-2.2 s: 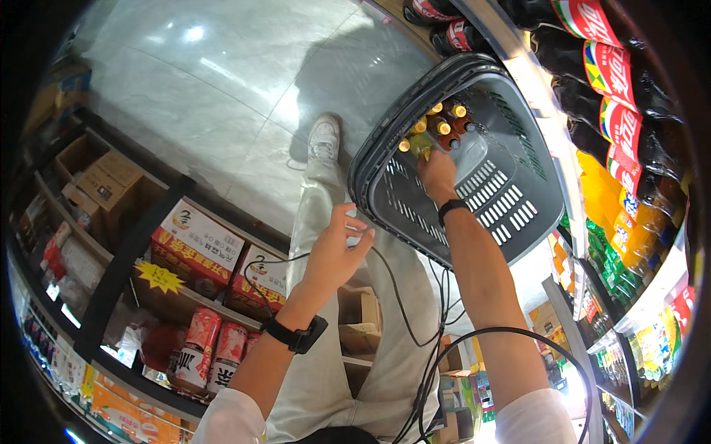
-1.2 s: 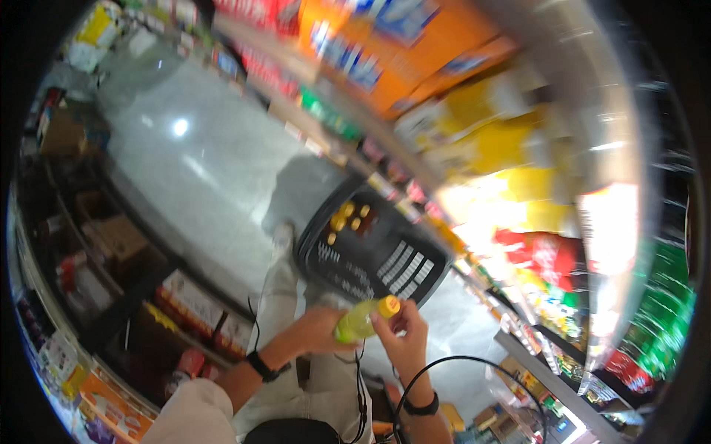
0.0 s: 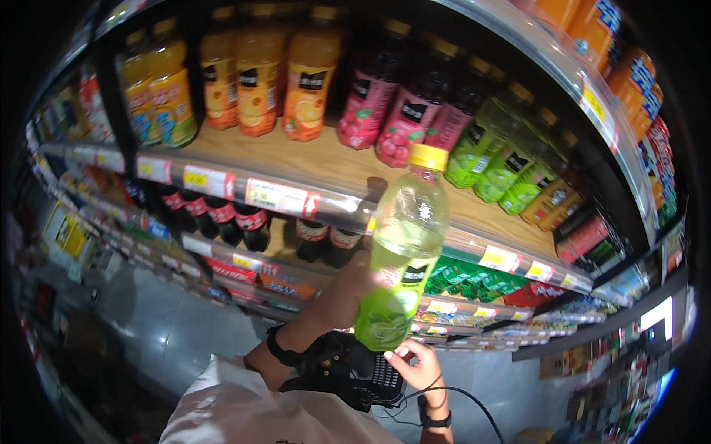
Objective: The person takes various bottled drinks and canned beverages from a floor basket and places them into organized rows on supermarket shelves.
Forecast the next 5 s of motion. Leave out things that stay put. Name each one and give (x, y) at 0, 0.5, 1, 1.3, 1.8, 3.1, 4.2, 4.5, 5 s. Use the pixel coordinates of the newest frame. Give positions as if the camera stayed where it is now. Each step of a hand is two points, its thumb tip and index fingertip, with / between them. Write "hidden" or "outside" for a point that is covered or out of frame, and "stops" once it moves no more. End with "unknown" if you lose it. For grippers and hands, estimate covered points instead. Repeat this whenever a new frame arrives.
green grape juice bottle: (402, 250) (525, 296) (512, 172) (503, 158) (505, 162) hidden hidden (486, 166) (486, 166)
red grape juice bottle with pink label: (329, 374) (329, 374) (329, 374) (329, 374) (329, 374) (329, 374) (356, 393) (381, 386) (303, 299)
left hand: (388, 279)/(405, 269) (509, 257)/(491, 227) (454, 194)/(434, 169) (454, 192)/(432, 170) (453, 201)/(442, 175) (328, 388)/(319, 383) (356, 396)/(347, 381) (392, 395)/(382, 378) (327, 335)/(333, 294)
right hand: (397, 354)/(401, 343) (464, 304)/(500, 260) (491, 178)/(517, 160) (487, 159)/(508, 146) (482, 183)/(509, 168) (338, 372)/(337, 365) (371, 390)/(372, 383) (403, 388)/(405, 368) (426, 376)/(428, 371)

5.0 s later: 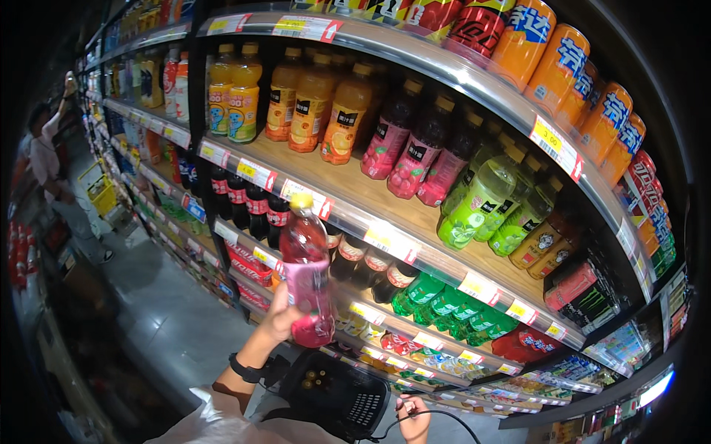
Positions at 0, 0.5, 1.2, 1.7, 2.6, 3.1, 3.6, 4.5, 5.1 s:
red grape juice bottle with pink label: (308, 272) (382, 249) (438, 183) (452, 172) (456, 164) (448, 160) (445, 174) stops
left hand: (320, 307)/(335, 280) (359, 297)/(383, 276) (395, 176)/(405, 157) (422, 167)/(426, 136) (447, 170)/(438, 143) (472, 195)/(456, 156) (468, 248)/(464, 201) (296, 388)/(293, 389) (288, 405)/(285, 406)
right hand: (406, 399)/(410, 396) (385, 322)/(409, 284) (396, 199)/(444, 167) (429, 179)/(459, 155) (413, 239)/(427, 188) (428, 374)/(424, 346) (460, 427)/(450, 397) (365, 397)/(368, 390) (314, 382)/(317, 375)

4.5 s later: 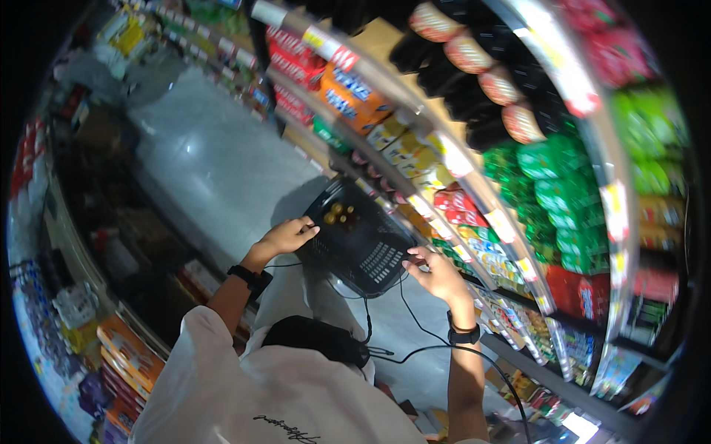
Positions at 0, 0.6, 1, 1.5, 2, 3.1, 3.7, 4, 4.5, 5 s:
red grape juice bottle with pink label: hidden (340, 203) (343, 209) (339, 231) (310, 221) (530, 160) hidden hidden hidden hidden
left hand: (326, 225)/(322, 224) (309, 238)/(305, 238) (316, 240)/(312, 239) (339, 239)/(342, 220) (322, 228)/(320, 212) (586, 218)/(581, 166) unknown
right hand: (417, 264)/(421, 255) (343, 213)/(349, 206) (348, 214)/(353, 209) (347, 237)/(355, 233) (378, 329)/(384, 329) (545, 297)/(555, 288) unknown

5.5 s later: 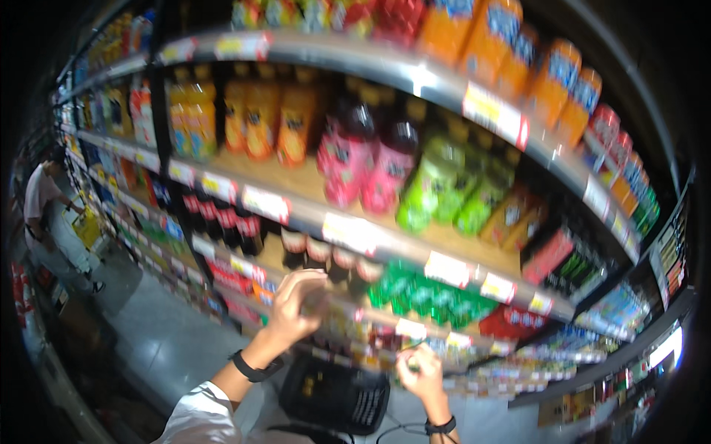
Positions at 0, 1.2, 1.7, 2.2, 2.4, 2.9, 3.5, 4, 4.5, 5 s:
red grape juice bottle with pink label: hidden (311, 378) (313, 376) (319, 407) (331, 417) (266, 294) (265, 153) (290, 132) (302, 133) (308, 133)
left hand: (341, 294)/(332, 277) (298, 414)/(292, 405) (298, 413)/(288, 404) (323, 425)/(329, 407) (333, 433)/(339, 414) (291, 341)/(290, 310) (290, 188)/(268, 159) (311, 170)/(285, 143) (318, 170)/(295, 145) (326, 172)/(300, 146)
right hand: (412, 356)/(414, 356) (318, 380)/(321, 373) (325, 378)/(330, 376) (348, 405)/(351, 405) (361, 410)/(361, 404) (309, 402)/(309, 393) (291, 380)/(296, 374) (291, 364)/(297, 359) (339, 247)/(356, 219) (341, 252)/(357, 233)

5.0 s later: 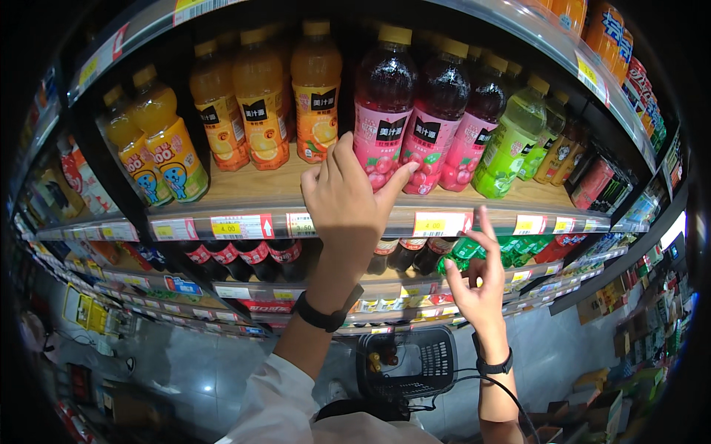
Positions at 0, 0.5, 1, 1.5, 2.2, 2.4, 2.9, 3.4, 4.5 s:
red grape juice bottle with pink label: (382, 111) (385, 118) (360, 126) stops
orange juice bottle: (381, 372) (381, 372) (381, 372) (381, 372) (381, 372) (377, 366) (379, 373) (385, 372) (371, 385)
orange juice bottle: (369, 361) (369, 361) (369, 361) (369, 361) (369, 361) (369, 361) (369, 361) (369, 361) (413, 367)
left hand: (420, 165)/(364, 135) (425, 170)/(348, 131) (436, 194)/(390, 144) (371, 396)/(377, 393) (382, 387)/(381, 388) (382, 390)/(382, 391) (379, 387)/(378, 386) (390, 379)/(385, 375) (378, 394)/(380, 390)
right hand: (462, 260)/(480, 234) (462, 280)/(469, 282) (472, 379)/(477, 371) (493, 389)/(495, 379) (393, 375)/(394, 369) (379, 366)/(383, 362) (384, 373)/(389, 369) (387, 357)/(393, 358) (427, 367)/(427, 357)

